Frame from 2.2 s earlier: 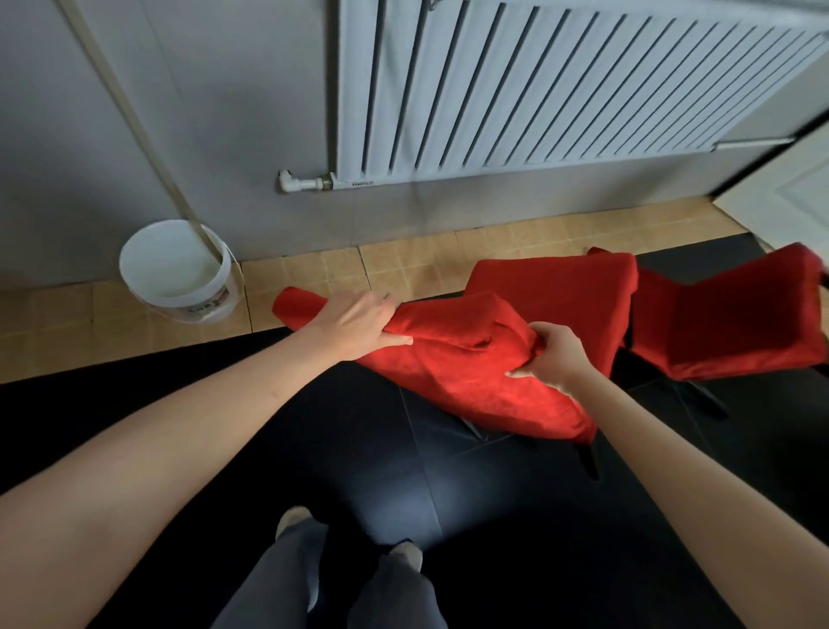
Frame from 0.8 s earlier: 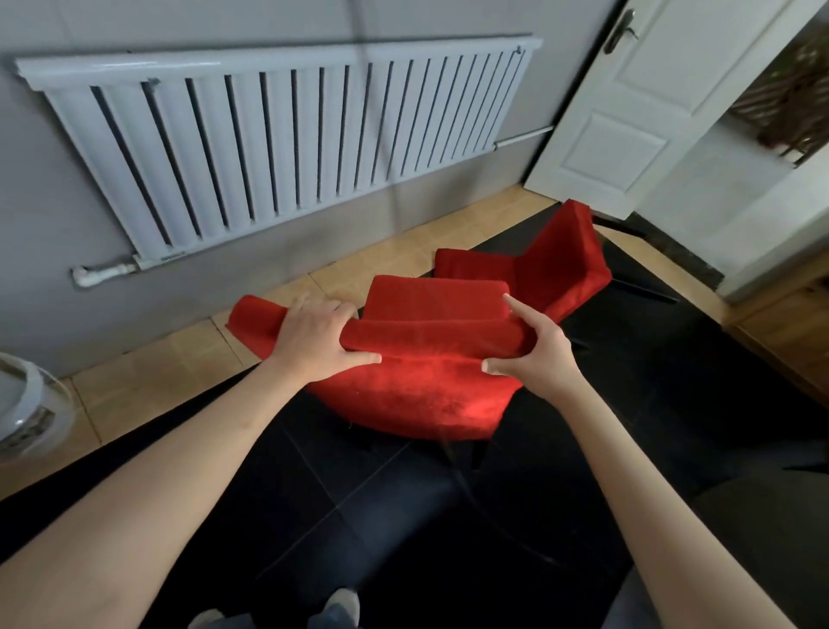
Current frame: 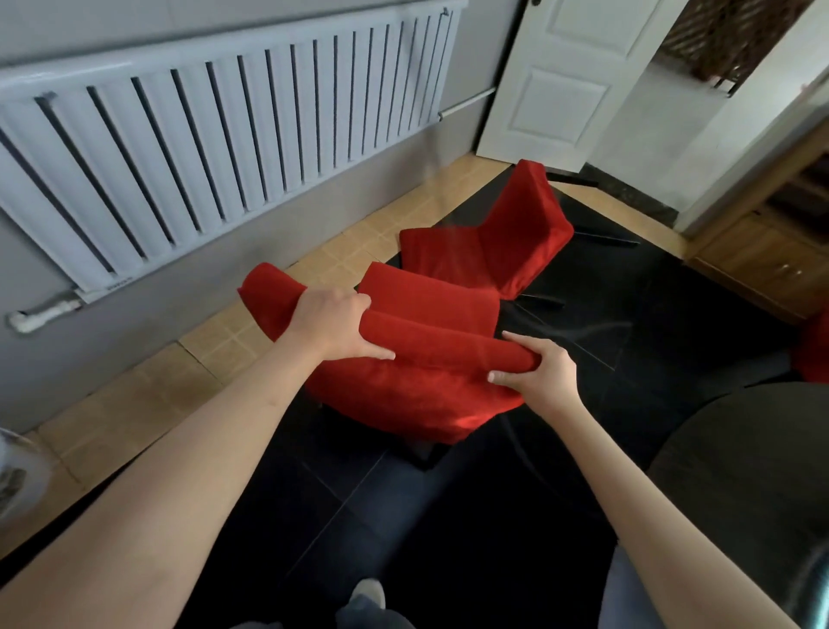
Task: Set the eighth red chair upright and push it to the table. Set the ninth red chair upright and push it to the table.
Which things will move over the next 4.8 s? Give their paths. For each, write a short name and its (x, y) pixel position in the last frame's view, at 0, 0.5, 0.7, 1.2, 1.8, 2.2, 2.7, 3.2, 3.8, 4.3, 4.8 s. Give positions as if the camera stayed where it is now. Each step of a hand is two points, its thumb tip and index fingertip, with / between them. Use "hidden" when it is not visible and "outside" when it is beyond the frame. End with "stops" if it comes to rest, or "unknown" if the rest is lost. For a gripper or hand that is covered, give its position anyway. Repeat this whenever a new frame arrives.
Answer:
red fabric-covered chair: (408, 348) (406, 350) (390, 349) (306, 355) (231, 375) (240, 372) (253, 413) stops
left hand: (399, 354)/(355, 319) (404, 373)/(360, 335) (386, 377)/(340, 339) (276, 405)/(218, 375) (147, 442)/(73, 425) (169, 424)/(137, 374) (275, 333)/(253, 300) (349, 269)/(338, 250) (448, 227)/(435, 213) (469, 204)/(457, 195) (466, 182)/(458, 172)
right hand: (483, 377)/(503, 330) (489, 398)/(507, 355) (474, 396)/(491, 350) (373, 394)/(388, 345) (269, 402)/(285, 350) (303, 413)/(317, 316) (354, 368)/(369, 294) (399, 307)/(423, 258) (501, 262)/(516, 241) (522, 230)/(531, 219) (506, 204)/(518, 200)

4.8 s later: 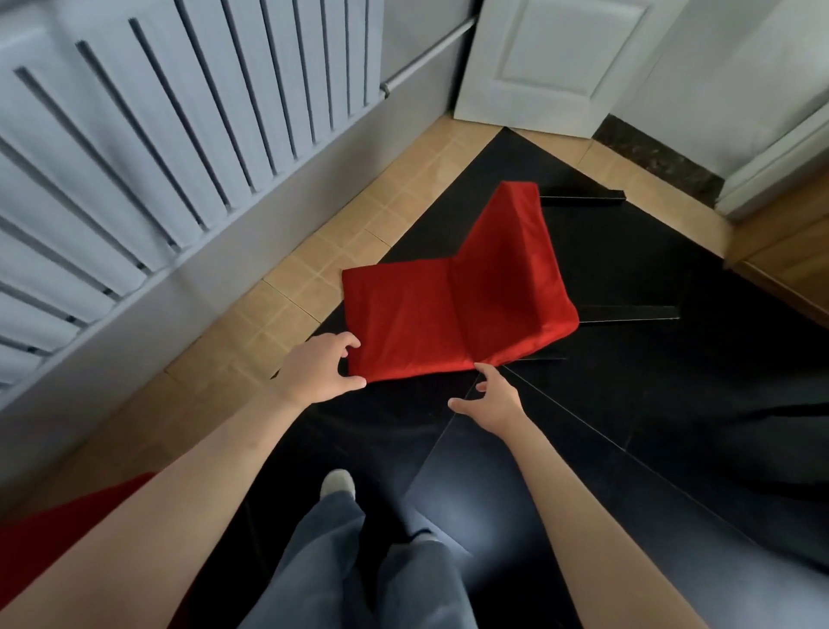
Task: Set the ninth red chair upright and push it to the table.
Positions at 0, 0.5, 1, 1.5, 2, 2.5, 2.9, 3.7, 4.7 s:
red fabric-covered chair: (466, 301) (466, 301) (466, 301) (466, 301) (466, 301) (458, 314) stops
left hand: (367, 376)/(358, 336) (402, 355)/(379, 327) (403, 375)/(382, 356) (401, 382)/(375, 376) (399, 379)/(369, 377) (404, 364)/(372, 380) (403, 358)/(373, 381) stops
right hand: (448, 401)/(476, 363) (464, 367)/(480, 338) (443, 372)/(458, 355) (430, 370)/(448, 367) (422, 364)/(441, 371) (427, 355)/(454, 374) (427, 354)/(449, 367) (428, 354)/(449, 364) (426, 352)/(462, 370)

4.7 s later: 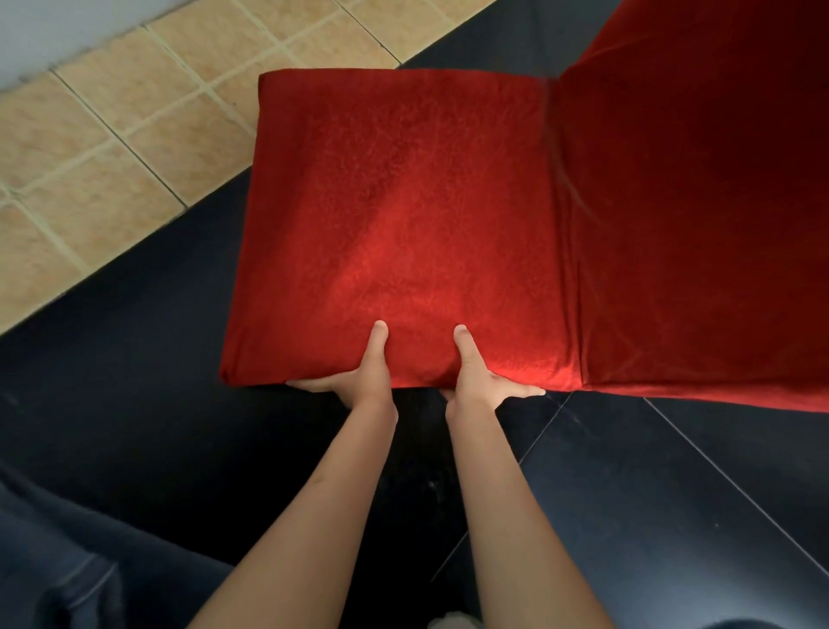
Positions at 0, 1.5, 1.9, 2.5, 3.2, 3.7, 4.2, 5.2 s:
red fabric-covered chair: (563, 233) hidden (545, 331) (496, 427) (482, 331) (492, 256) (498, 159) (466, 69)

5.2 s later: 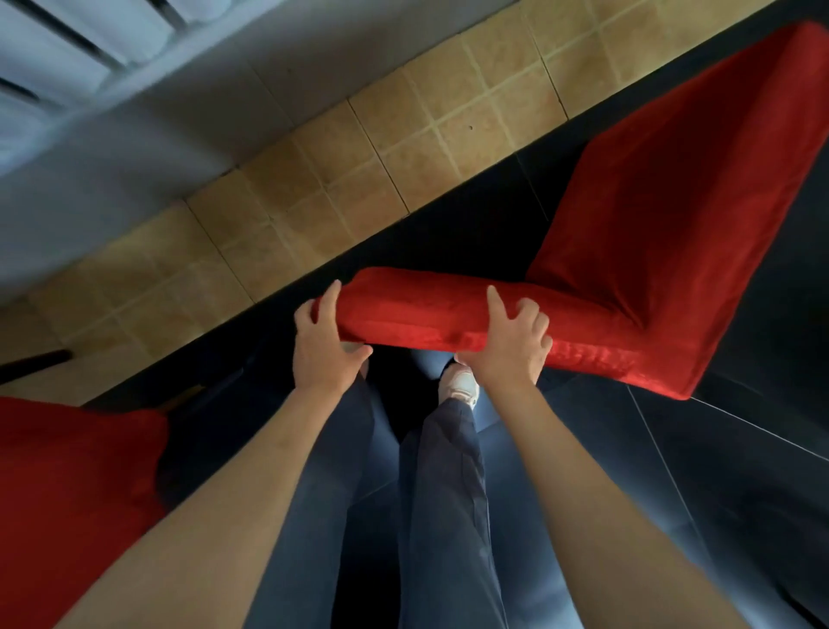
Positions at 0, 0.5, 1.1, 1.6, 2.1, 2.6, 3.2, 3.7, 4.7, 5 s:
red fabric-covered chair: (589, 296) (571, 292) (563, 297) (574, 282) (613, 282) (705, 273) outside outside outside outside
left hand: (371, 349)/(336, 283) (376, 352)/(368, 282) (357, 351)/(358, 295) (351, 315)/(334, 251) (372, 310)/(345, 262) (431, 329)/(399, 266) (705, 388)/(679, 263) outside unknown
right hand: (459, 350)/(496, 284) (447, 357)/(460, 280) (456, 340)/(469, 299) (460, 319)/(475, 295) (494, 319)/(508, 285) (568, 334)/(591, 293) (760, 386)/(805, 330) outside outside outside

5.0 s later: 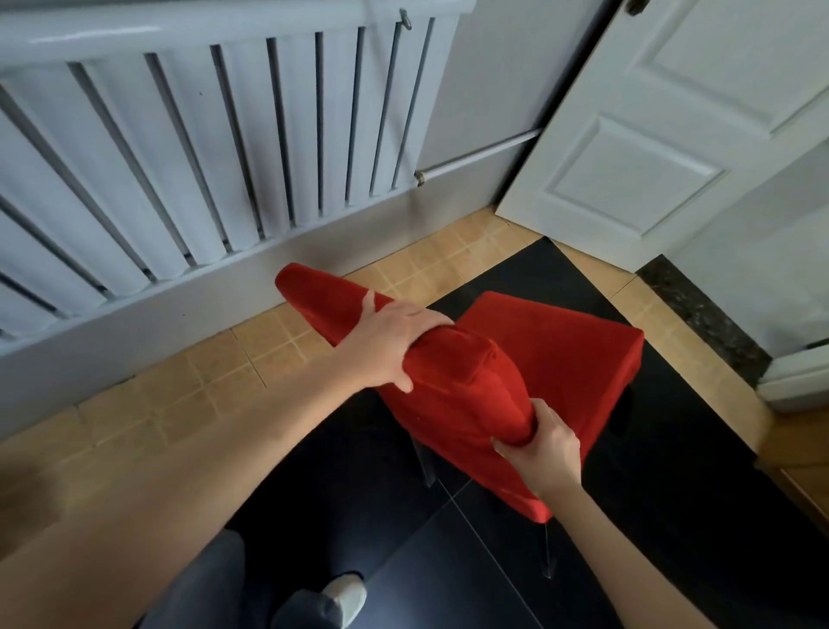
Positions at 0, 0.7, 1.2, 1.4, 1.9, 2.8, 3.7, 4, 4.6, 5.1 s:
red fabric-covered chair: (477, 383) (515, 413) (583, 468) (606, 481) (637, 513) (622, 516) (631, 503) (633, 509) (574, 511) (543, 534)
left hand: (421, 390)/(448, 324) (455, 419)/(470, 356) (520, 482)/(537, 407) (520, 508)/(574, 424) (570, 539)/(597, 460) (573, 555)/(615, 486) (624, 520)/(592, 467) (624, 513)/(587, 465) (572, 520)/(554, 479) (544, 505)/(532, 472)
right hand: (490, 441)/(513, 414) (530, 487)/(584, 411) (614, 564)/(698, 476) (653, 598)/(747, 517) outside/(777, 587) outside (670, 588)/(662, 599) (670, 593)/(656, 618) (590, 614)/outside (535, 614)/outside

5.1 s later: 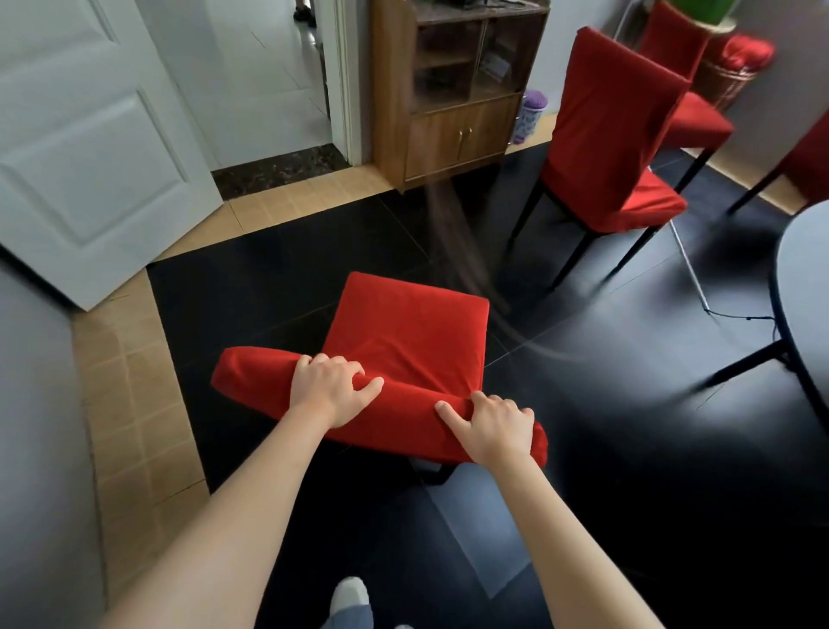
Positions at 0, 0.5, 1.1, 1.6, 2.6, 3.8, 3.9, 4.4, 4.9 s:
red fabric-covered chair: (399, 379) (390, 388) (366, 389) (364, 398) (327, 431) (268, 436) (274, 432) (319, 429) (405, 420)
left hand: (380, 374)/(360, 372) (373, 386)/(357, 382) (364, 403)/(353, 394) (351, 407)/(344, 397) (311, 441)/(317, 424) (230, 440)/(264, 424) (236, 440)/(269, 424) (286, 429)/(317, 417) (384, 410)/(400, 401)
right hand: (439, 402)/(472, 408) (429, 420)/(465, 434) (423, 432)/(458, 459) (403, 451)/(437, 485) (318, 504)/(368, 537) (213, 517)/(262, 575) (220, 517)/(266, 576) (280, 505)/(322, 567) (385, 479)/(414, 542)

